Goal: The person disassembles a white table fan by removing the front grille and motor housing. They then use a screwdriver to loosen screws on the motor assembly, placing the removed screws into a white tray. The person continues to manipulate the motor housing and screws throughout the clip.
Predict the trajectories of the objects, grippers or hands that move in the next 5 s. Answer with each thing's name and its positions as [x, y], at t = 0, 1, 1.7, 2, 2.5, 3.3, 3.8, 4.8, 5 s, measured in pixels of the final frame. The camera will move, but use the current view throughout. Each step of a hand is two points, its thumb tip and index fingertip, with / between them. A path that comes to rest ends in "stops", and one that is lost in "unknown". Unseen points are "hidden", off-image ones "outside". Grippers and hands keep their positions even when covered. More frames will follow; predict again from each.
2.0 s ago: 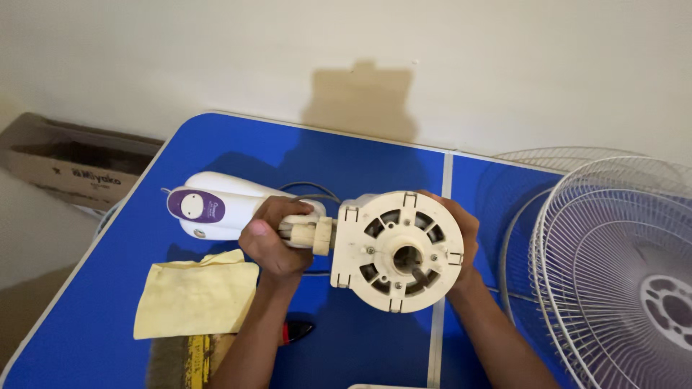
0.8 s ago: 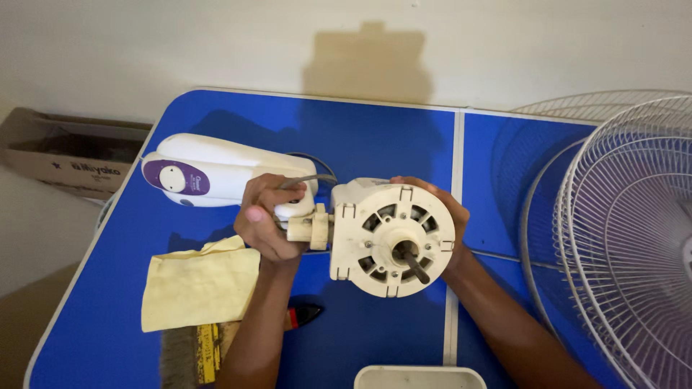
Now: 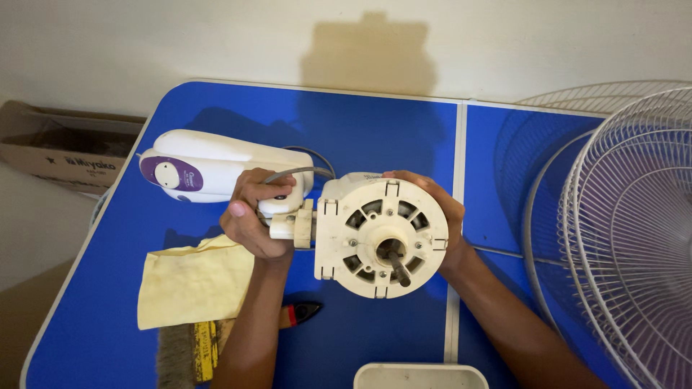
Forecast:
white fan motor and base assembly: [374, 234] [376, 237] [395, 173] [388, 178] [400, 188] [406, 221] [403, 229] [387, 234] [386, 235]
left hand: [239, 200]/[288, 188] [245, 200]/[290, 188] [219, 128]/[274, 158] [235, 127]/[276, 192] [229, 148]/[287, 167] [236, 186]/[291, 167] [231, 200]/[287, 172] [258, 202]/[298, 194] [260, 201]/[300, 195]
right hand: [390, 231]/[406, 176] [386, 239]/[419, 190] [389, 233]/[410, 145] [420, 213]/[433, 130] [436, 220]/[430, 131] [478, 152]/[425, 154] [492, 183]/[430, 158] [397, 301]/[441, 185] [397, 302]/[438, 186]

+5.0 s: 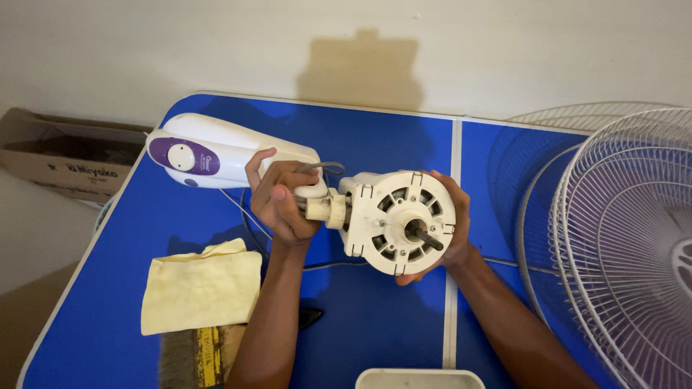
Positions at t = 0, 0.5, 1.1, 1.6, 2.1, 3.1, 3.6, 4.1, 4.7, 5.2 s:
white fan motor and base assembly: [391, 221] [400, 215] [397, 213] [421, 193] [408, 184] [414, 222] [445, 254] [439, 284] [440, 282] [432, 286]
left hand: [282, 183]/[314, 184] [291, 171]/[316, 181] [291, 161]/[321, 182] [276, 155]/[324, 170] [263, 155]/[324, 171] [328, 137]/[317, 173] [386, 156]/[369, 204] [423, 172]/[383, 204] [417, 184]/[418, 192] [455, 368]/[389, 248]
right hand: [399, 287]/[439, 179] [404, 278]/[450, 175] [405, 276]/[443, 173] [432, 271]/[468, 139] [420, 264]/[458, 125] [389, 290]/[470, 199] [422, 315]/[511, 229] [395, 333]/[497, 263] [404, 343]/[497, 266] [414, 355]/[487, 276]

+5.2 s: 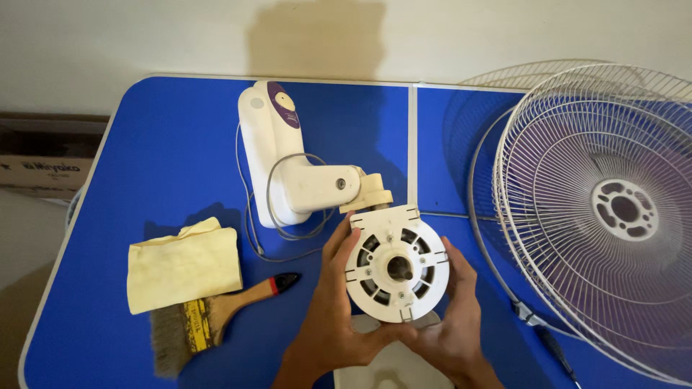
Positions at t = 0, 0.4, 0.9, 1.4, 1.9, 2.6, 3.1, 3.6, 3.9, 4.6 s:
white fan motor and base assembly: [396, 259] [396, 263] [392, 247] [392, 247] [392, 247] [392, 247] [386, 252] [381, 254] [376, 257] [371, 257]
black-handled screwdriver: [551, 346] [551, 346] [551, 346] [551, 346] [573, 356] [476, 304] [458, 237] [455, 244] [446, 251] [443, 248]
left hand: [416, 333]/[353, 229] [407, 330]/[358, 231] [451, 367]/[442, 331] [560, 385]/[570, 359] [547, 366]/[585, 343] [463, 339]/[485, 315] [382, 279]/[381, 251] [389, 295]/[383, 256] [388, 291]/[385, 252] [383, 288]/[370, 254]
right hand: [382, 318]/[448, 243] [374, 313]/[451, 255] [420, 335]/[467, 277] [587, 374]/[606, 361] [582, 367]/[592, 355] [479, 321]/[496, 305] [446, 255]/[460, 212] [435, 256]/[447, 218] [422, 267]/[429, 234] [416, 257]/[433, 222]

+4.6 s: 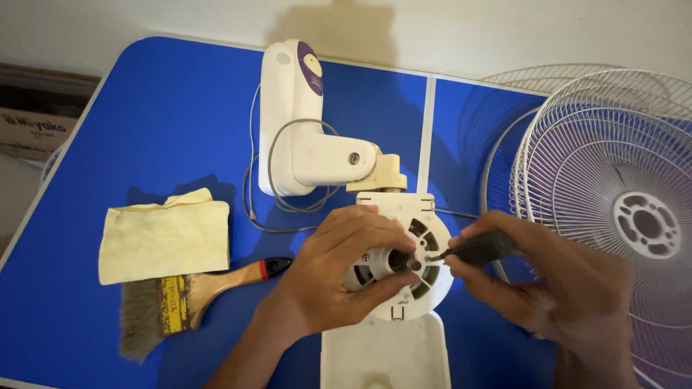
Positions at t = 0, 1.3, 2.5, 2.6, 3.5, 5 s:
white fan motor and base assembly: [400, 251] [396, 248] [419, 273] stops
black-handled screwdriver: [476, 250] [478, 256] [469, 256] [474, 256] stops
left hand: [416, 284]/[407, 246] [409, 296]/[407, 234] [496, 287]/[492, 249] [486, 289]/[502, 250] [500, 305]/[496, 257] [500, 293]/[501, 270]
right hand: [452, 255]/[477, 219] [458, 271]/[474, 240] [486, 283]/[495, 226] [485, 287]/[495, 228] [470, 285]/[481, 228] [481, 290]/[495, 228]

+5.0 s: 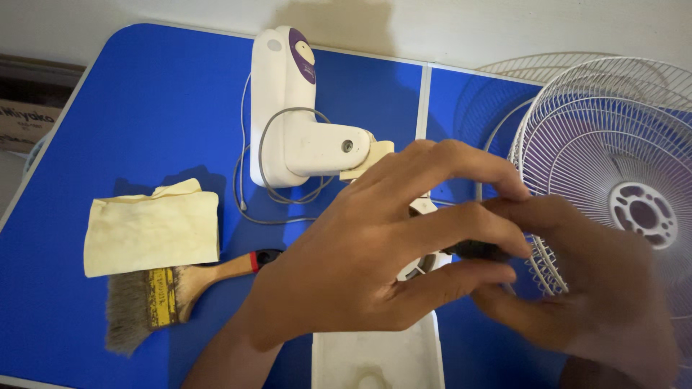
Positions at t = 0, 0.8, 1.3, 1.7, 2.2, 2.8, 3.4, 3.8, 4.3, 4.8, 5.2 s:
white fan motor and base assembly: [413, 266] [413, 266] [413, 266] [413, 266] [413, 266] [413, 266] [413, 266] [396, 243] [398, 245] [399, 243] [403, 234]
black-handled screwdriver: [476, 251] [477, 249] [476, 252] [480, 253] [479, 252] [473, 252] [533, 217] [465, 242] [464, 260] [483, 261] [517, 359]
small metal screw: [423, 246] [423, 246] [423, 246] [423, 246] [423, 246] [423, 246] [423, 246] [426, 249] [428, 253] [429, 253] [426, 336]
left hand: [503, 282]/[505, 257] [506, 282]/[500, 252] [516, 283]/[510, 257] [508, 284]/[506, 258] [507, 282]/[512, 257] [506, 294]/[487, 249] [418, 330]/[433, 167] [387, 322]/[407, 171] [377, 307]/[399, 170] [393, 295]/[413, 175] [389, 329]/[385, 318]
right hand: [482, 283]/[495, 219] [490, 285]/[496, 194] [475, 280]/[485, 206] [483, 283]/[482, 232] [484, 278]/[486, 218] [476, 280]/[482, 216] [519, 233]/[521, 191] [430, 268]/[429, 232] [442, 279]/[432, 248] [446, 273]/[441, 244] [448, 347]/[443, 330]

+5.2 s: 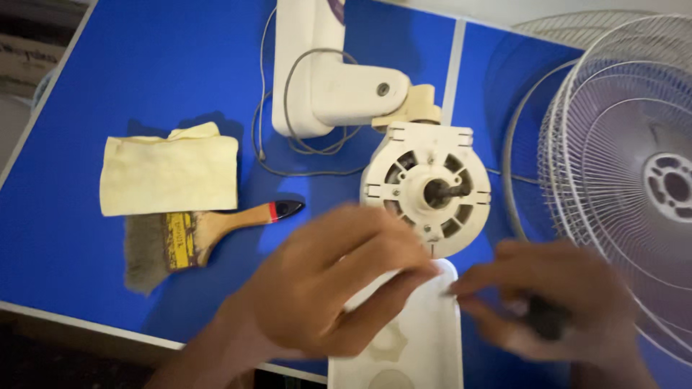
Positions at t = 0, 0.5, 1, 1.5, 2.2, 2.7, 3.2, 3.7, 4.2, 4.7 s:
white fan motor and base assembly: [424, 184] [424, 184] [424, 184] [424, 184] [428, 200] [429, 201] [428, 202] [422, 204] [416, 196] [418, 200]
black-handled screwdriver: [544, 318] [369, 292] [431, 308] [637, 166] [509, 151] [498, 156] [491, 146] [484, 156] [452, 154] [474, 145]
small metal screw: [447, 294] [347, 288] stops
left hand: [422, 277]/[422, 263] [329, 282]/[332, 266] [320, 271]/[326, 250] [404, 179]/[423, 154] [426, 156]/[432, 141] [430, 173]/[434, 154] [438, 171]/[434, 162] [428, 168]/[440, 160] [436, 167]/[432, 154] [427, 174]/[426, 158]
right hand: [468, 306]/[466, 288] [356, 297]/[354, 281] [406, 309]/[401, 306] [598, 171]/[598, 165] [469, 155]/[486, 147] [448, 181]/[470, 152] [460, 159]/[499, 119] [484, 156]/[482, 107] [513, 138]/[484, 135] [484, 150]/[500, 112]

